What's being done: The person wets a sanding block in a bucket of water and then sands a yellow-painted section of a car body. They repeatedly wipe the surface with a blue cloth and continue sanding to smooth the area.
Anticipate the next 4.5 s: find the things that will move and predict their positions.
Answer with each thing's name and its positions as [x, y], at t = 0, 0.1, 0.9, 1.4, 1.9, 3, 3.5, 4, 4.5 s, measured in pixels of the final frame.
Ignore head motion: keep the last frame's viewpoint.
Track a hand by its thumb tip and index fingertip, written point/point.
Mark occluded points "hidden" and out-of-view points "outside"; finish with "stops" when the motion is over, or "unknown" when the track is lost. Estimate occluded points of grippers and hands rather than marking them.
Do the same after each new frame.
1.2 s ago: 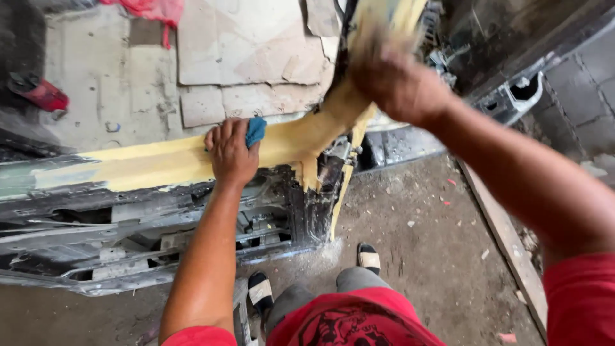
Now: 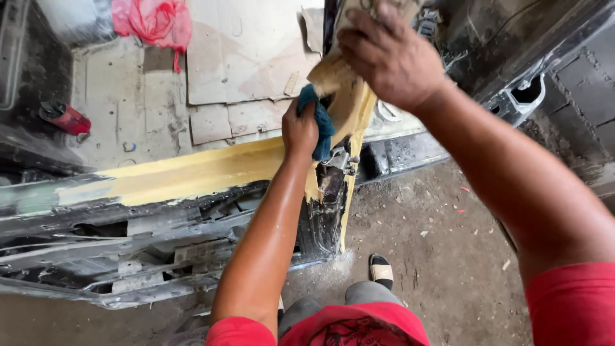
blue cloth: [318, 121] [314, 116] [312, 117] [314, 118] [312, 117] [294, 138] [292, 131] [293, 138] [291, 139]
tan sandpaper sanding block: [357, 40] [348, 83] [353, 97] [365, 46] [359, 105] [358, 51] [351, 83] [354, 62] [351, 96]
left hand: [308, 97]/[306, 93] [304, 96]/[306, 92] [307, 101]/[316, 96] [300, 102]/[311, 103] [299, 102]/[312, 97] [306, 165]/[305, 148] [305, 164]/[303, 147] stops
right hand: [360, 60]/[343, 43] [353, 89]/[317, 79] [358, 106]/[336, 94] [366, 91]/[343, 75] [356, 126]/[338, 107] [371, 58]/[351, 38] [374, 111]/[341, 103] [370, 98]/[336, 93] [361, 109]/[338, 107]

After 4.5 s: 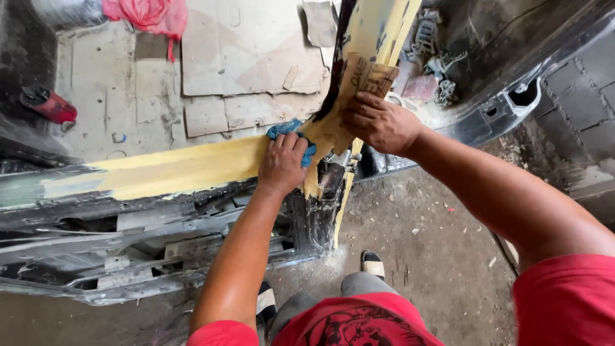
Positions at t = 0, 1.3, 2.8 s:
tan sandpaper sanding block: [357, 96] [370, 39] [371, 38]
left hand: [304, 163]/[303, 146] [307, 164]/[304, 145] [322, 161]/[318, 135]
right hand: [368, 110]/[344, 107] [370, 67]/[349, 57] [365, 74]/[350, 60]

